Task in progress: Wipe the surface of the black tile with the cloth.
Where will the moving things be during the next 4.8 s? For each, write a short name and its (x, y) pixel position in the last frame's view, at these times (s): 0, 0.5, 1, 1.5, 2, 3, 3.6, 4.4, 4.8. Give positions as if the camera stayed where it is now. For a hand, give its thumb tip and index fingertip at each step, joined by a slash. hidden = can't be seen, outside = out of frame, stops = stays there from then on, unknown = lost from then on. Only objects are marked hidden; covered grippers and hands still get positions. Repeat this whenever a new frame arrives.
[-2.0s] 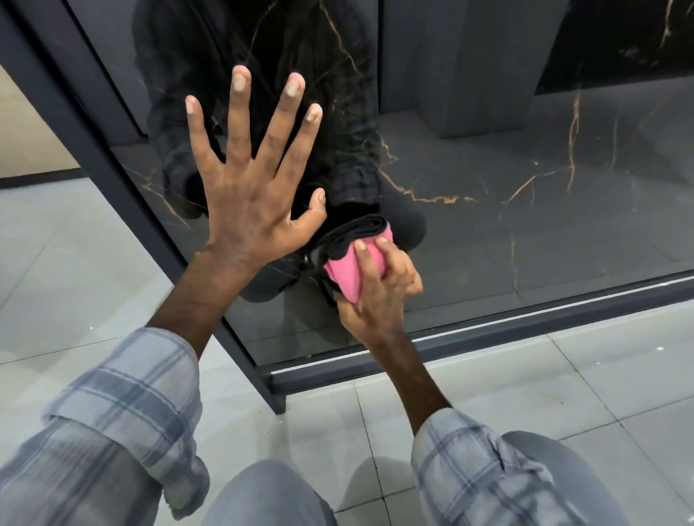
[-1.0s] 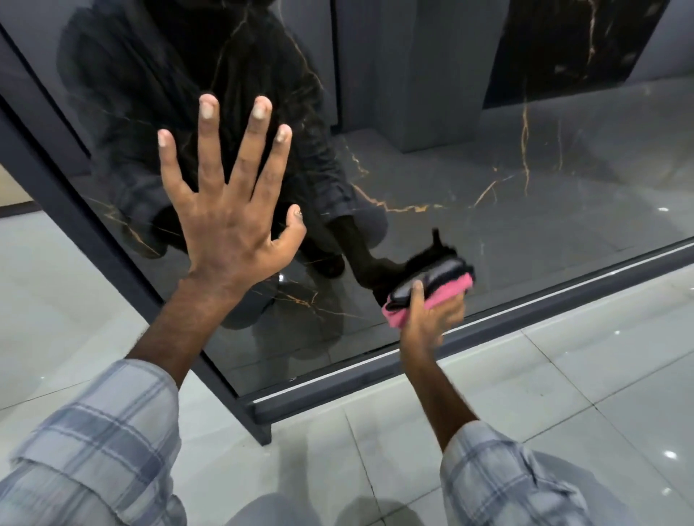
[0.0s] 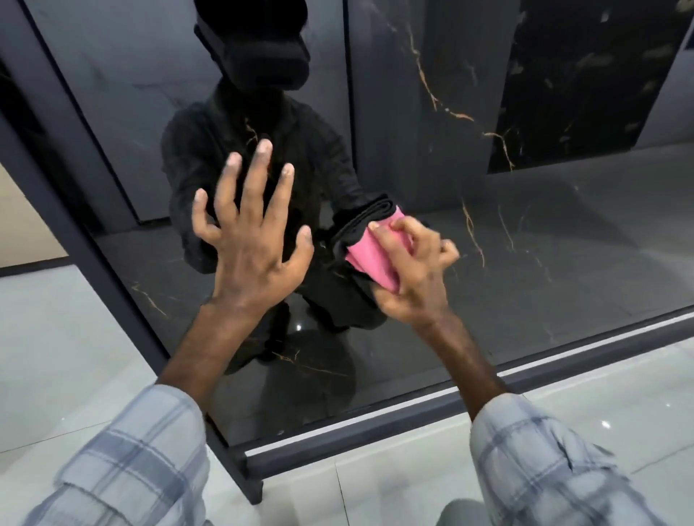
pink and black cloth: (374, 247) (445, 156) (365, 110) outside outside outside outside outside outside
left hand: (300, 224)/(276, 163) (288, 173)/(249, 103) (262, 84)/outside (266, 61)/outside (269, 67)/outside (322, 38)/outside (372, 75)/outside (387, 84)/outside (385, 85)/outside
right hand: (381, 277)/(384, 217) (407, 181)/(448, 127) (369, 153)/(365, 66) outside outside outside outside (460, 1)/outside outside

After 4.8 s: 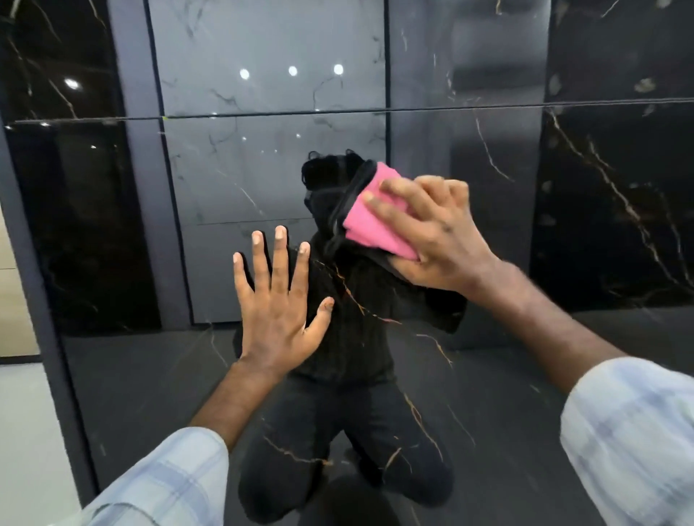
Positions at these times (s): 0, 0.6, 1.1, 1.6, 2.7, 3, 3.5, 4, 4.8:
pink and black cloth: (377, 215) (381, 274) (397, 305) (418, 342) (381, 502) (467, 443) (456, 503) (440, 519) outside
left hand: (326, 291)/(298, 239) (324, 294)/(300, 241) (321, 333)/(319, 282) (323, 332)/(319, 282) (329, 429)/(329, 380) (336, 443)/(336, 392) (338, 501)/(352, 447) stops
right hand: (383, 239)/(374, 190) (386, 294)/(371, 252) (402, 316)/(403, 268) (414, 362)/(415, 316) (405, 522)/(384, 479) (448, 458)/(481, 429) (444, 521)/(476, 493) (418, 515)/outside outside

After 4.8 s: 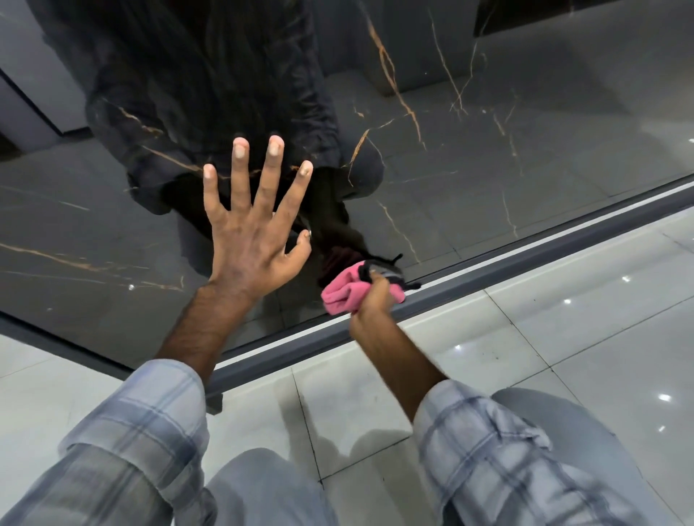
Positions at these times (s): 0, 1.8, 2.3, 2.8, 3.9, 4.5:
pink and black cloth: (360, 286) (438, 255) (444, 259) (451, 264) (483, 147) (468, 78)
left hand: (299, 223)/(297, 154) (379, 179)/(360, 110) (400, 175)/(394, 100) unknown
right hand: (364, 268)/(361, 278) (441, 241)/(446, 251) unknown

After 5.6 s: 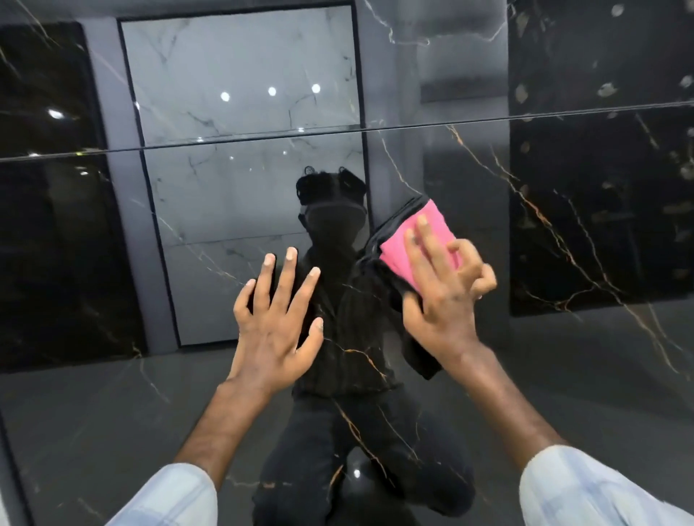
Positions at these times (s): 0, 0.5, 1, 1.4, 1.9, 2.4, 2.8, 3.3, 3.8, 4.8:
pink and black cloth: (414, 247) (430, 221) (420, 169) (372, 153) (414, 155) (438, 209) (457, 247) (477, 325) (478, 373) (536, 414)
left hand: (314, 318)/(307, 269) (314, 319)/(305, 271) (313, 319)/(304, 272) (313, 320)/(305, 274) (333, 306)/(322, 261) (390, 314)/(386, 262) (390, 312)/(384, 262) (408, 394)/(418, 343) (409, 393)/(415, 344) (406, 486)/(436, 450)
right hand: (421, 289)/(411, 232) (432, 253)/(429, 203) (412, 207)/(413, 149) (379, 191)/(367, 131) (401, 205)/(401, 145) (447, 240)/(429, 189) (457, 282)/(454, 231) (469, 358)/(481, 307) (461, 407)/(485, 356) (510, 419)/(568, 402)

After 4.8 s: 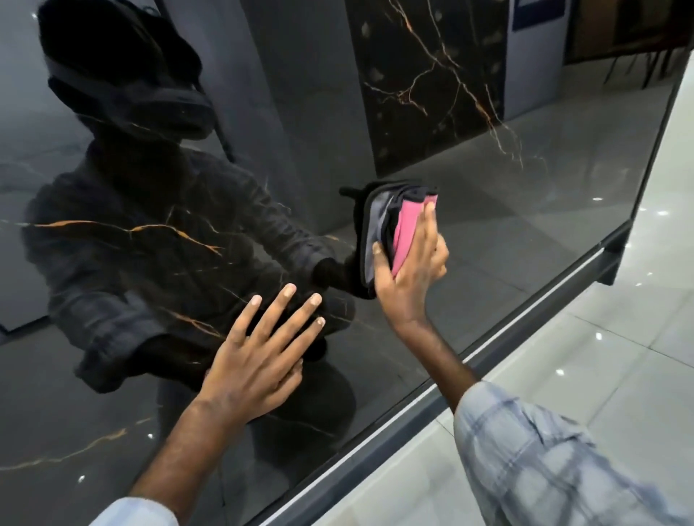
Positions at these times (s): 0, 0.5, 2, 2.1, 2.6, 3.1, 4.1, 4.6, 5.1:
pink and black cloth: (399, 232) (396, 285) (445, 357) (443, 358) (443, 365) (448, 285) (462, 306) (464, 230) (450, 181)
left hand: (293, 353)/(313, 307) (297, 350)/(314, 307) (371, 304)/(380, 269) (371, 304)/(381, 269) (360, 312)/(375, 270) (369, 318)/(379, 268) (364, 270)/(370, 234) (372, 261)/(369, 231) (346, 201)/(324, 143)
right hand: (377, 247)/(425, 209) (370, 292)/(415, 275) (441, 345)/(467, 360) (441, 349)/(465, 364) (436, 355)/(452, 367) (427, 297)/(469, 281) (457, 299)/(478, 299) (456, 235)/(484, 218) (421, 198)/(451, 158)

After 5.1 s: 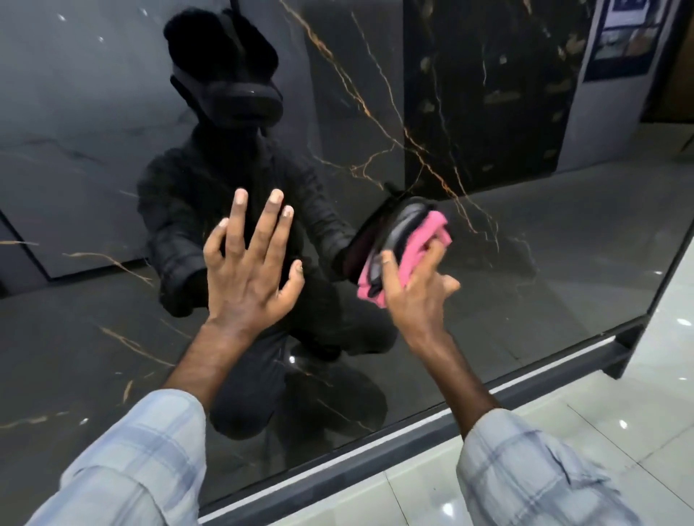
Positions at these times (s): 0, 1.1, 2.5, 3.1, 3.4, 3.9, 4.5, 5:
pink and black cloth: (404, 253) outside outside outside outside (427, 17) (468, 29) (473, 136)
left hand: (291, 255)/(273, 202) (250, 169)/(224, 92) (251, 168)/(226, 98) (307, 184)/(307, 110) (309, 180)/(308, 106) (352, 231)/(364, 167) (353, 227)/(363, 165) (354, 225)/(362, 165)
right hand: (369, 264)/(413, 230) outside outside outside outside (410, 56)/outside (442, 50)/outside (436, 168)/(474, 129)

